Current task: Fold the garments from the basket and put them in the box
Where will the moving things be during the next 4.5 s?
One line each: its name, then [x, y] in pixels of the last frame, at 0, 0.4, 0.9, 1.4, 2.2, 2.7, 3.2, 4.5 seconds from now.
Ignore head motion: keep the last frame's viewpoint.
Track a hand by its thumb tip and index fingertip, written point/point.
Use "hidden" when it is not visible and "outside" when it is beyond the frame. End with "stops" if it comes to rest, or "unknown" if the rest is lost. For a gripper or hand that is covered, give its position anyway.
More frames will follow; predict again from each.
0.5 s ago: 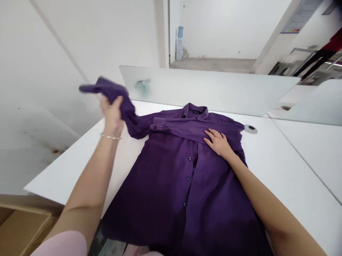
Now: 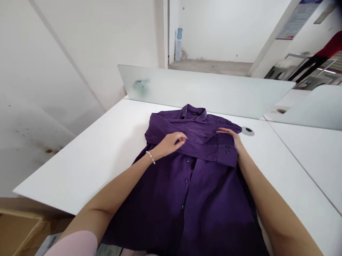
purple button-up shirt: [187, 178] [187, 177] [186, 175] [188, 175] [186, 174] [187, 175] [188, 170] [190, 171]
right hand: [219, 128]/[215, 130] [211, 144]/[215, 142] [222, 114]/[227, 114] [227, 127]/[231, 124] [223, 124]/[230, 121] [218, 130]/[222, 128] unknown

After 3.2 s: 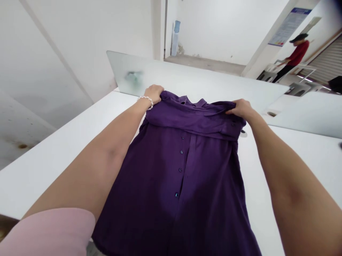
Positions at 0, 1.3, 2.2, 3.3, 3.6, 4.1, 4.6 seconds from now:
purple button-up shirt: [182, 171] [185, 174] [215, 183] [178, 178] [179, 177] [175, 175] [176, 178]
left hand: [158, 99]/[162, 95] [123, 147]/[122, 144] [149, 169]/[148, 156] [157, 145]/[151, 138] [168, 131]/[163, 127] [151, 131]/[151, 131] [160, 143]/[157, 145]

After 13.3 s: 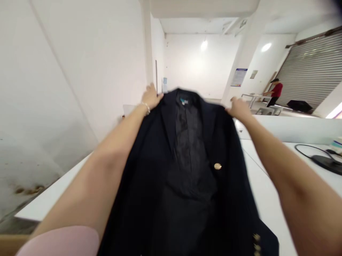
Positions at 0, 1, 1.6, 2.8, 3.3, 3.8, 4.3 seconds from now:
navy blazer with gold buttons: [184, 178] [182, 190] [184, 192] [186, 185] [182, 190] stops
left hand: [162, 97]/[155, 90] [166, 148]/[166, 143] [172, 151]/[174, 148] [188, 133]/[187, 133] [181, 144]/[181, 144] [190, 148]/[187, 143] [193, 149]/[189, 143]
right hand: [225, 107]/[229, 103] [245, 173]/[241, 171] [262, 205]/[259, 201] [234, 219]/[223, 214] [207, 194]/[201, 184] [202, 198]/[198, 185] [200, 201]/[193, 189]

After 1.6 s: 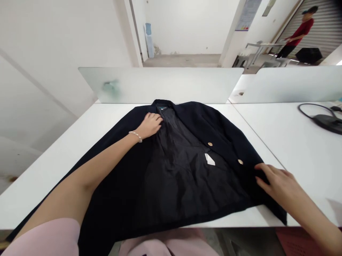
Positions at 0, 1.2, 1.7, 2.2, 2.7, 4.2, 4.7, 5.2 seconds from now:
navy blazer with gold buttons: [174, 171] [174, 168] [173, 168] [170, 167] [170, 167] [168, 164] stops
left hand: [160, 126]/[162, 122] [179, 102]/[177, 102] [171, 116]/[172, 116] [182, 119]/[179, 114] [186, 120]/[182, 114] [154, 114]/[151, 115] [152, 107]/[150, 105] [161, 105]/[158, 104]
right hand: [255, 175]/[252, 171] [226, 202]/[213, 196] [198, 172]/[193, 161] [194, 172]/[189, 161] [191, 176]/[184, 165] [141, 179]/[139, 171] [129, 213]/[124, 193] [158, 188]/[151, 186]

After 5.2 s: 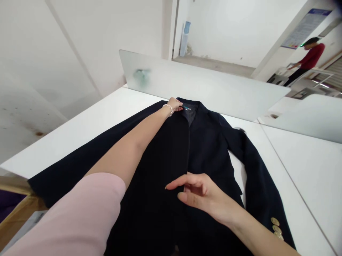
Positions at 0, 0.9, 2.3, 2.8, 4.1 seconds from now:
navy blazer with gold buttons: [184, 171] [183, 175] [175, 175] [179, 170] [181, 164]
left hand: [186, 106]/[182, 104] [187, 116]/[187, 114] [201, 141]/[201, 140] [233, 199]/[230, 179] [168, 108]/[171, 102]
right hand: [176, 196]/[166, 190] [169, 239]/[161, 211] [218, 161]/[219, 165] [225, 131]/[225, 128] [235, 114]/[237, 113]

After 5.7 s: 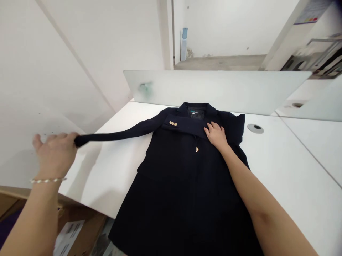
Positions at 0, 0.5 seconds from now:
left hand: [79, 144]/[93, 131] [212, 121]/[231, 110]
right hand: [206, 128]/[207, 124] [215, 121]/[216, 121]

